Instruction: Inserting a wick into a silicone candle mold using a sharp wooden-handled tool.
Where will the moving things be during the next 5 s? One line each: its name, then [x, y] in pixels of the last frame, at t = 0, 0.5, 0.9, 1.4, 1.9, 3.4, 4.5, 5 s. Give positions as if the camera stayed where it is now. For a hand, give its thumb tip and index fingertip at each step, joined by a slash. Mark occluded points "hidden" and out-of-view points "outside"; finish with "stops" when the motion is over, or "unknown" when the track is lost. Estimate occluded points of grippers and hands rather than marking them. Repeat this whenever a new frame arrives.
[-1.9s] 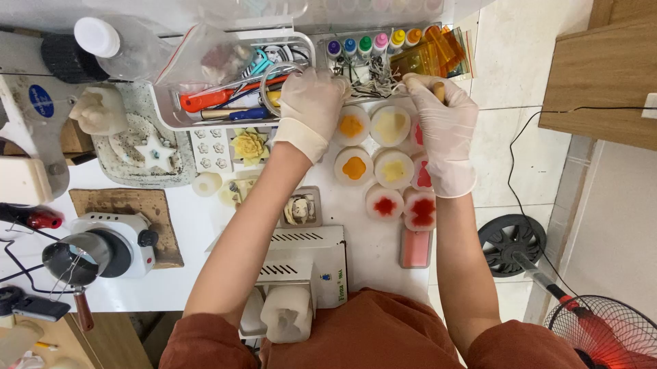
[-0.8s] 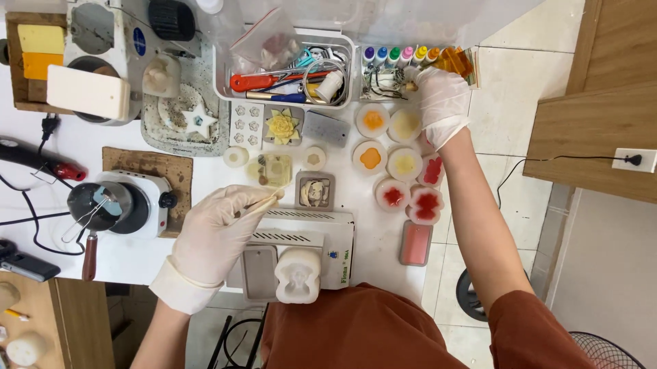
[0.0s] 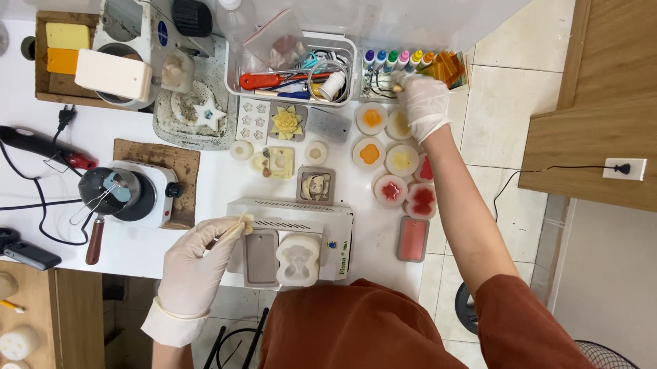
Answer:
wooden-handled awl: [396, 89] [399, 96] [405, 91] [413, 269] [378, 329] [377, 265] [414, 315] [411, 309]
white candle wick: [236, 225] [219, 246] [204, 286] [338, 308] [331, 315] hidden [358, 307] [358, 312]
left hand: [237, 232]/[244, 223] [222, 248]/[228, 234] [206, 288]/[212, 271] [343, 315]/[344, 306] [321, 330]/[329, 328] [303, 295]/[318, 294] [335, 307]/[355, 321] [350, 331]/[359, 337]
right hand: [397, 86]/[393, 78] [403, 96]/[393, 81] [393, 96]/[401, 71] [396, 271]/[384, 247] [347, 318]/[346, 307] [350, 263]/[356, 262] [379, 308]/[378, 294] [378, 306]/[376, 294]

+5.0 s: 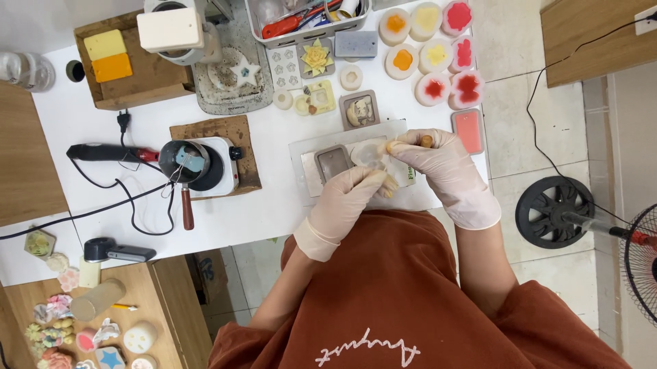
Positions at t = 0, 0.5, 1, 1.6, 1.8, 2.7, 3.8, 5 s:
white silicone candle mold: [370, 157] [370, 157] [370, 157] [370, 157] [370, 157] [408, 123] [313, 101] [326, 66]
wooden-handled awl: [425, 141] [428, 139] [439, 135] [448, 148] [454, 149] [475, 168] [411, 166] [385, 231]
white candle wick: [382, 164] [386, 160] [401, 133] [417, 125] [425, 126] [461, 165] [396, 175] hidden
left hand: [379, 178]/[390, 186] [383, 181]/[391, 190] [365, 168]/[383, 171] [374, 157]/[348, 126] [378, 152]/[361, 135] [377, 130]/[390, 84] [310, 108]/[297, 63] [338, 106]/[313, 78]
right hand: [396, 151]/[392, 147] [400, 146]/[396, 141] [425, 114]/[416, 118] [449, 117]/[436, 118] [459, 117]/[449, 118] [532, 133]/[500, 145] [452, 137]/[426, 150] [343, 179]/[343, 176]

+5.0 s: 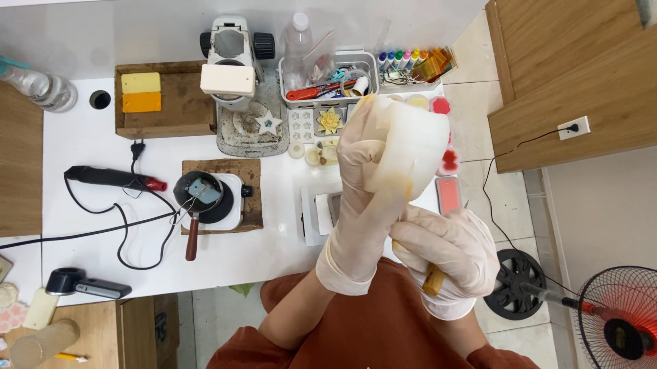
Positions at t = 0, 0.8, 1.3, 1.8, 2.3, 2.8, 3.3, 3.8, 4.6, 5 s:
white silicone candle mold: [409, 146] [478, 154] [544, 170] [526, 163] [528, 163] [513, 160] [503, 165] [499, 167] [492, 168] [481, 167]
wooden-handled awl: [433, 275] [640, 272] [649, 251] [622, 231] [614, 228] [607, 235] [592, 226] [592, 222] [586, 215] [605, 222]
left hand: [412, 173]/[395, 152] [472, 201]/[453, 154] [524, 213]/[505, 179] [511, 207]/[485, 172] [515, 207]/[488, 173] [520, 205]/[480, 158] [518, 207]/[486, 122] [512, 202]/[480, 126] [509, 204]/[474, 129] [500, 203]/[468, 133]
right hand: [392, 229]/[399, 226] outside/[617, 246] outside/[604, 251] outside/[594, 228] outside/[589, 229] [649, 244]/[581, 228] [635, 235]/[571, 226] [633, 232]/[575, 222] [614, 207]/[562, 220] [623, 196]/[574, 216]

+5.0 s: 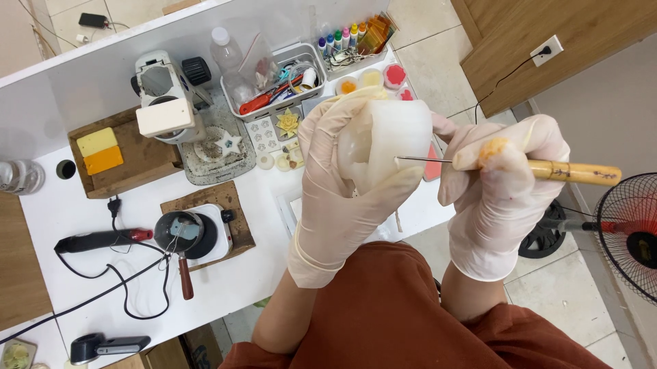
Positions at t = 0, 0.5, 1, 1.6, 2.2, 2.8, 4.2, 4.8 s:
white silicone candle mold: [386, 144] [379, 146] [366, 142] [372, 144] [376, 142] [379, 143] [370, 144] [372, 145]
wooden-handled awl: [510, 167] [512, 153] [478, 163] [483, 165] [496, 157] [486, 144] [486, 124] [490, 123]
white candle wick: [398, 220] [388, 220] hidden hidden [393, 210] [396, 212] [397, 201] [403, 191]
left hand: [419, 172]/[367, 112] [407, 174]/[364, 102] [417, 168]/[344, 109] [418, 163]/[351, 111] [415, 180]/[354, 101] [420, 178]/[360, 109] [418, 186]/[358, 112] [419, 174]/[364, 108]
right hand: [511, 138]/[488, 167] [489, 160]/[497, 150] [399, 159]/[445, 151] [406, 153]/[449, 145] [517, 168]/[473, 175] [500, 149]/[465, 168] [470, 107]/[460, 134] [450, 112]/[450, 136]

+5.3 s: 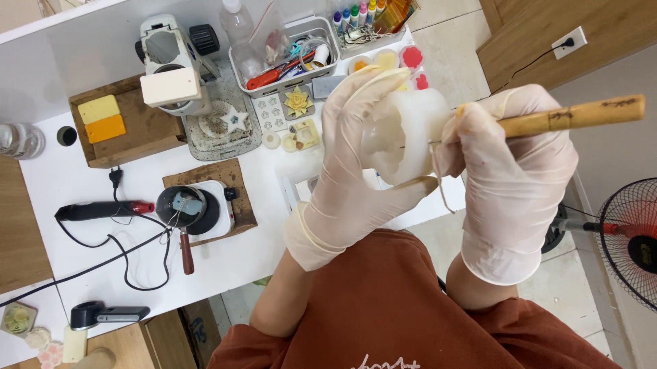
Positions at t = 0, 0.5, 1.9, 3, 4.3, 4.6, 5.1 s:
white silicone candle mold: [404, 136] [404, 146] [411, 157] [403, 157] [398, 164] [395, 164] [392, 153]
wooden-handled awl: [529, 124] [531, 134] [527, 142] [521, 130] [518, 131] [515, 132] [488, 163]
white candle wick: [439, 182] [432, 194] [417, 217] [412, 210] [418, 209] [410, 200] [418, 199]
left hand: [439, 177]/[392, 92] [417, 195]/[405, 109] [429, 195]/[398, 115] [422, 193]/[402, 121] [428, 218]/[389, 127] [422, 213]/[386, 127] [427, 198]/[382, 119]
right hand: [471, 109]/[478, 131] [460, 122]/[468, 131] [534, 158]/[501, 175] [494, 121]/[493, 152] [470, 123]/[486, 146] [453, 129]/[484, 153] [409, 149]/[432, 151]

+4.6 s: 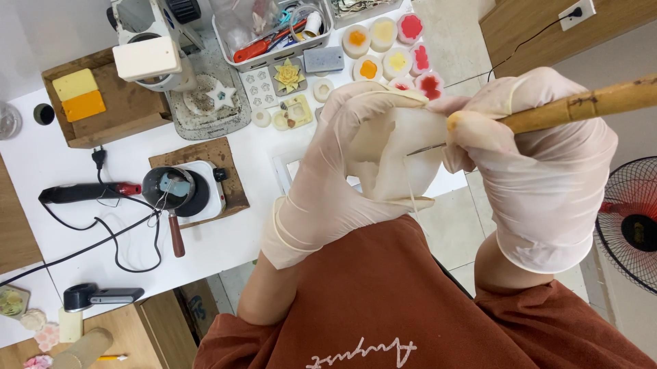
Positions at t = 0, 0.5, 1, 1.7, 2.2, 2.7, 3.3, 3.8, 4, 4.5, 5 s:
white silicone candle mold: [396, 152] [393, 139] [401, 136] [405, 140] [364, 97] [350, 107] [358, 106] [367, 109] [368, 109] [397, 120] [374, 126]
wooden-handled awl: [534, 118] [501, 153] [534, 106] [480, 76] [448, 81] [410, 82] [416, 89] [420, 95] [423, 93] [495, 140] [488, 111]
white candle wick: [412, 192] [420, 190] [441, 178] [417, 139] [403, 116] [396, 130] [390, 143] [401, 147] [399, 150] [408, 176] [387, 184]
left hand: [423, 204]/[387, 110] [429, 189]/[382, 101] [439, 199]/[392, 90] [390, 143]/[384, 101] [396, 134]/[340, 64] [387, 128]/[350, 74] [390, 128]/[353, 69] [393, 125]/[361, 75] [396, 129]/[364, 78] [405, 147]/[380, 85] [397, 156]/[366, 89]
right hand: [462, 114]/[497, 142] [413, 136]/[439, 138] [453, 107]/[460, 121] [484, 74]/[455, 95] [422, 64]/[421, 67] [370, 87]/[385, 90] [373, 85]/[388, 95] [373, 90]/[393, 90] [377, 87]/[405, 89] [455, 109]/[457, 121] [487, 117]/[477, 122]

